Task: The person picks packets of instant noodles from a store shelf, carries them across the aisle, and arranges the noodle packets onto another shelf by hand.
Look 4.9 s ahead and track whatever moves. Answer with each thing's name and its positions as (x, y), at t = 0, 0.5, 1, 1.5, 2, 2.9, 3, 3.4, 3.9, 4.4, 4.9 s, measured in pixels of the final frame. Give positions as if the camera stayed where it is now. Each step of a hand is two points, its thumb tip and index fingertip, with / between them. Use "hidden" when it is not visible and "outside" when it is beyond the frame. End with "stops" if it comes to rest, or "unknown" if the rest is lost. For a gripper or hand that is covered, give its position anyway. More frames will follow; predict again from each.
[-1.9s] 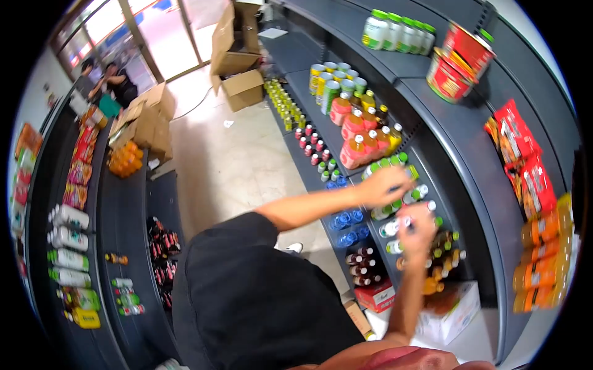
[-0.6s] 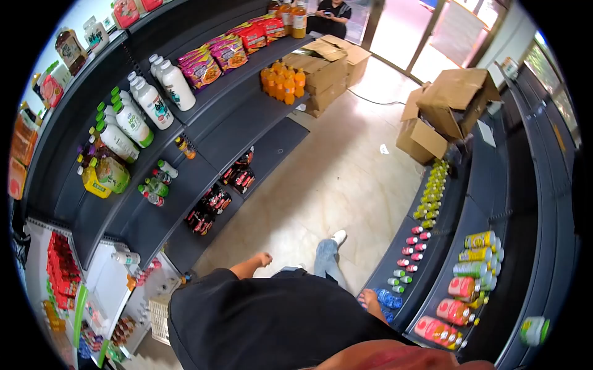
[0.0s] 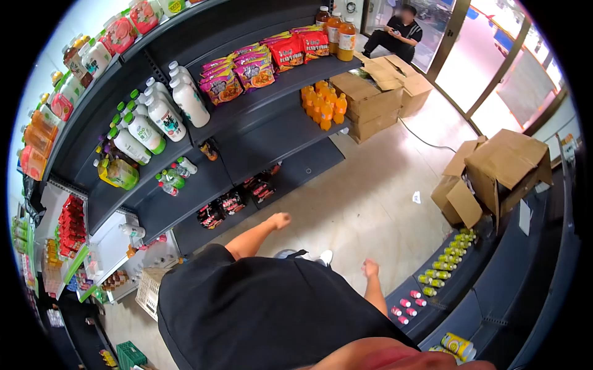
red instant noodle packet: (286, 54) (286, 54) (286, 54) (286, 54) (287, 53) (293, 53) (293, 55) (302, 62) (284, 112) (248, 206) (223, 279)
left hand: (291, 222)/(290, 220) (310, 133)/(313, 131) (298, 71)/(292, 59) (295, 68)/(287, 58) (296, 69)/(289, 60) (294, 67)/(285, 60) (293, 66)/(280, 60) (300, 69)/(290, 60) (286, 115)/(277, 118) (268, 217)/(254, 227) (236, 281)/(234, 291)
right hand: (365, 258)/(363, 258) (348, 210)/(346, 211) (337, 129)/(335, 126) (310, 56)/(309, 51) (304, 63)/(302, 57) (306, 64)/(302, 53) (307, 63)/(305, 54) (314, 62)/(318, 54) (297, 107)/(288, 101) (246, 193)/(239, 195) (214, 269)/(208, 270)

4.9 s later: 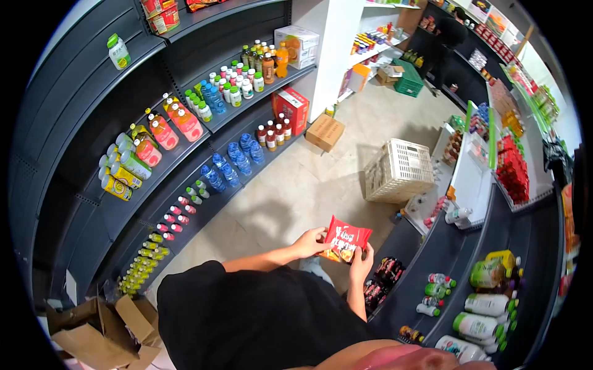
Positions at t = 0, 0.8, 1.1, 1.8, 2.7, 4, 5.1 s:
red instant noodle packet: (346, 240) (319, 113) (312, 67) outside outside outside hidden
left hand: (332, 246)/(331, 232) (312, 126)/(301, 115) (306, 72)/(305, 61) outside outside/(218, 2) (216, 13)/(214, 10) (303, 216)/(299, 220)
right hand: (359, 247)/(365, 242) (328, 125)/(329, 117) (319, 83)/(325, 77) outside outside (229, 1)/outside (265, 198)/(266, 202)

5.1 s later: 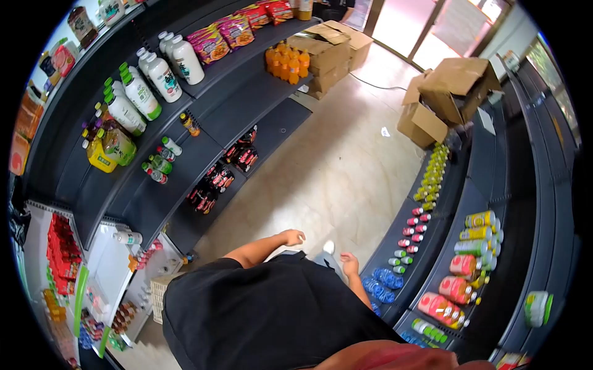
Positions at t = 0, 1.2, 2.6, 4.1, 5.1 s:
red instant noodle packet: (281, 11) (281, 11) (281, 10) (272, 115) (280, 328)
left hand: (302, 243)/(304, 239) (308, 103)/(308, 103) (277, 21)/(271, 20) (286, 113)/(285, 129) (290, 307)/(303, 322)
right hand: (341, 257)/(340, 254) (348, 129)/(342, 127) (295, 18)/(292, 15) (269, 112)/(265, 117) (264, 316)/(256, 329)

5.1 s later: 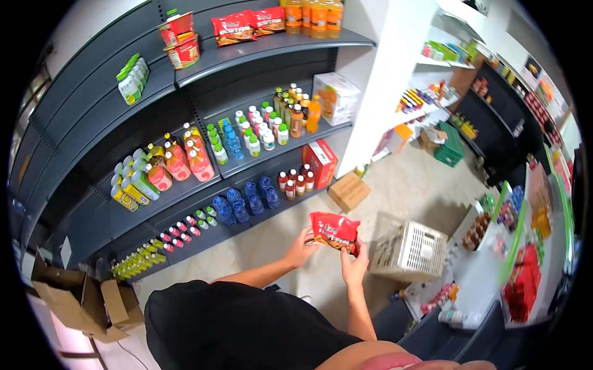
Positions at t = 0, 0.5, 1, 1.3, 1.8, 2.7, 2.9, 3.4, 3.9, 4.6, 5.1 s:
red instant noodle packet: (335, 232) (308, 132) (287, 20) (273, 19) (273, 19) (269, 23) stops
left hand: (318, 246)/(313, 226) (292, 147)/(285, 131) (280, 44)/(270, 20) (275, 37)/(259, 19) (274, 40)/(267, 37) (291, 273)/(282, 275) (282, 307)/(276, 313) (306, 278)/(293, 273) (324, 333)/(306, 337) outside outside
right hand: (344, 248)/(355, 237) (322, 154)/(328, 143) (298, 34)/(304, 25) (281, 25)/(282, 20) (281, 31)/(280, 28) (283, 161)/(290, 160) (294, 218)/(298, 214) (280, 302)/(279, 294) (264, 259)/(262, 253) outside (255, 334)/(251, 328)

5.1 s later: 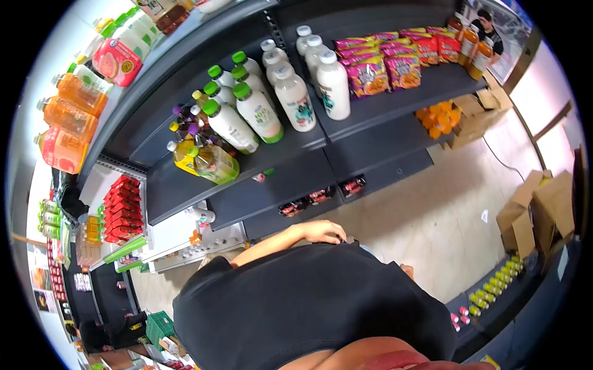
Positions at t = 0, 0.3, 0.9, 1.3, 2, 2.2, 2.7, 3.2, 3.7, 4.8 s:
red instant noodle packet: (425, 50) (425, 50) (425, 50) (425, 50) (425, 50) (425, 50) (425, 52) (441, 61) (469, 87) (380, 312)
left hand: (338, 243)/(345, 241) (341, 273)/(351, 269) (373, 311)/(382, 306) (417, 305)/(424, 299) (443, 223)/(449, 213) (445, 199)/(449, 188) (456, 161)/(455, 153) (448, 79)/(433, 61) (476, 111)/(464, 88) (388, 324)/(373, 330)
right hand: (398, 264)/(399, 268) (383, 249)/(384, 254) unknown

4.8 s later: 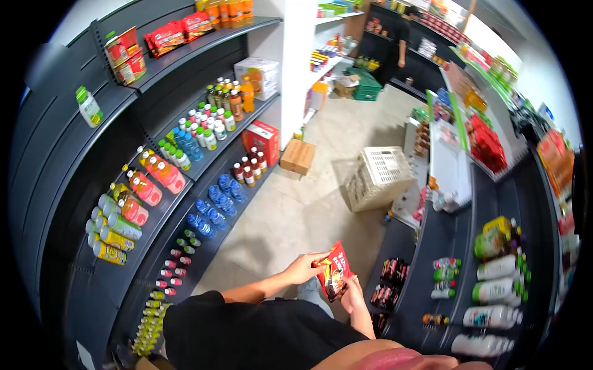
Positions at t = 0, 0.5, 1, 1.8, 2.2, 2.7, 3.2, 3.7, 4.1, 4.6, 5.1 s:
red instant noodle packet: (334, 271) (308, 169) (240, 95) (170, 40) (169, 40) (168, 41) (168, 42) (168, 42) (168, 42) hidden hidden
left hand: (322, 268)/(328, 253) (295, 178)/(292, 163) (238, 120)/(222, 104) (190, 46)/(176, 42) (188, 50)/(173, 49) (188, 49)/(173, 51) (193, 75)/(197, 73) (307, 254)/(309, 257) (262, 244)/(258, 247) (311, 277)/(312, 279) (331, 267)/(332, 265)
right hand: (344, 277)/(345, 274) (321, 178)/(320, 171) (252, 102)/(254, 84) (187, 42)/(186, 26) (187, 42)/(186, 38) (188, 42)/(187, 42) (189, 44)/(191, 45) (197, 45)/(200, 47) (257, 206)/(255, 215) (241, 252)/(242, 251) (220, 288)/(217, 288)

